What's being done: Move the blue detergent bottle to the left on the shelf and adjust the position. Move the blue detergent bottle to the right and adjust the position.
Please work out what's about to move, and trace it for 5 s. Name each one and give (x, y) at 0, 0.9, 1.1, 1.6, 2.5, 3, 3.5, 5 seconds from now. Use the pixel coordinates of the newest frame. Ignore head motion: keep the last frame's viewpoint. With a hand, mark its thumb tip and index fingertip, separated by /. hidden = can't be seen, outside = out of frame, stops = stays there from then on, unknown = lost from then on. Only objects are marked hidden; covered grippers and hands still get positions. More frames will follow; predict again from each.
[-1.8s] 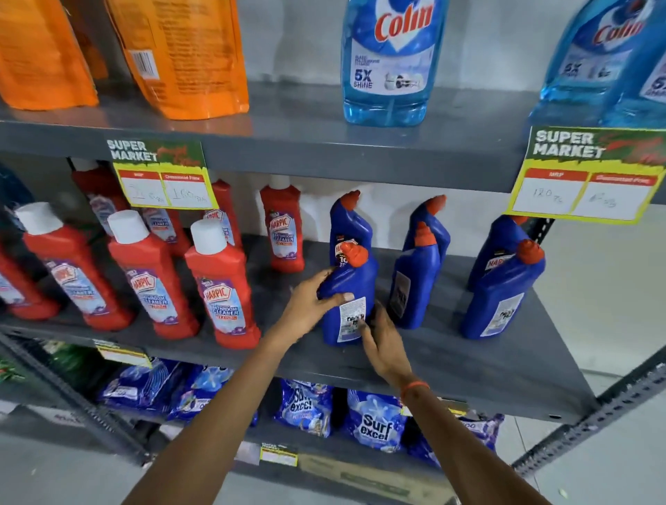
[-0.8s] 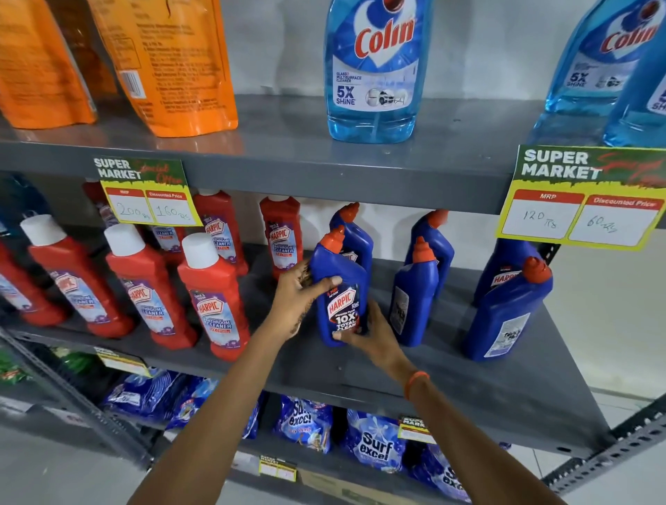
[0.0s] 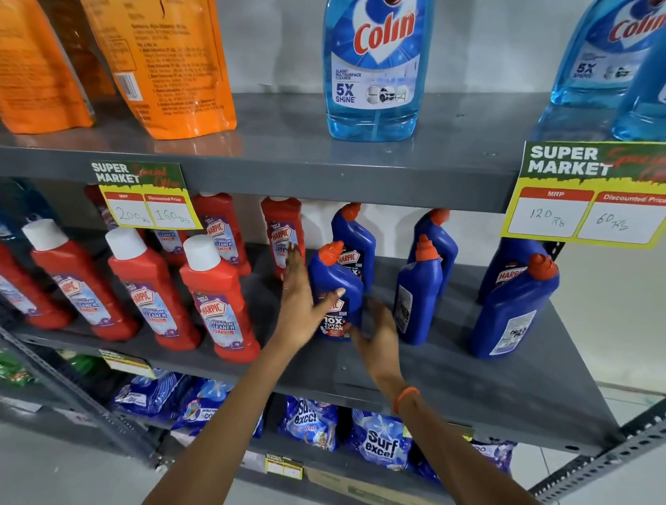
blue Harpic bottle with orange cap: (417, 293) (428, 291) (430, 291) (446, 300) (430, 290) stops
blue Harpic bottle with orange cap: (512, 308) (512, 308) (512, 308) (512, 308) (512, 308) (514, 307) (517, 309) (531, 321)
left hand: (342, 290)/(305, 249) (431, 294)/(420, 265) (441, 281)/(419, 269) (437, 272)/(442, 268) (428, 288)/(416, 269) (515, 309)/(495, 266) (529, 313)/(518, 288) (528, 351)/(516, 328)
right hand: (351, 327)/(365, 300) (423, 331)/(432, 315) (422, 329)/(446, 298) (438, 342)/(434, 320) (439, 318)/(453, 293) (508, 336)/(538, 318) (508, 342)/(524, 322) (536, 367)/(539, 341)

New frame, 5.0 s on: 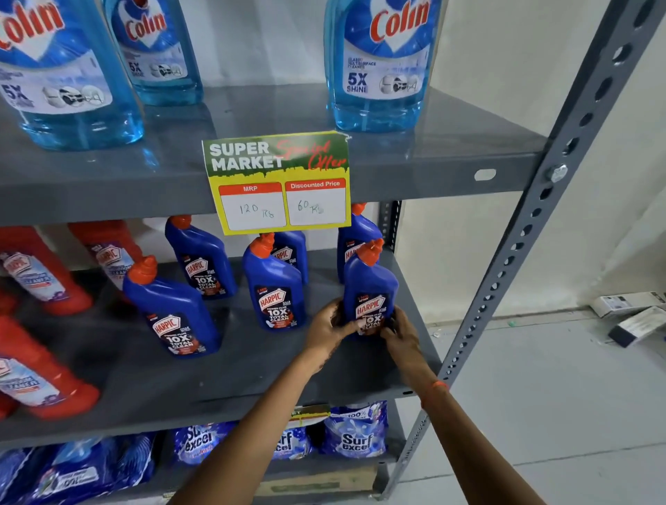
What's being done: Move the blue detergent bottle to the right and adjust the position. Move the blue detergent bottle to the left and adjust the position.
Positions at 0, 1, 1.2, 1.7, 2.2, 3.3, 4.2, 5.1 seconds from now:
blue Harpic bottle with orange cap: (173, 310) (173, 310) (173, 310) (173, 310) (173, 310) (173, 310) (176, 308) (176, 343)
blue Harpic bottle with orange cap: (274, 285) (274, 285) (274, 285) (274, 285) (278, 286) (278, 341) stops
blue Harpic bottle with orange cap: (369, 292) (381, 329) (383, 330) stops
left hand: (365, 320)/(356, 301) (372, 368)/(363, 348) (373, 372)/(356, 339) (260, 323)/(256, 307) (266, 306)/(261, 295) (262, 369)/(257, 347) (156, 337)/(140, 315) (148, 380)/(156, 372)
right hand: (380, 331)/(380, 308) (401, 376)/(396, 352) (395, 371)/(404, 345) (301, 331)/(304, 295) (296, 319)/(297, 299) (294, 365)/(314, 342) (185, 323)/(202, 304) (177, 367)/(190, 351)

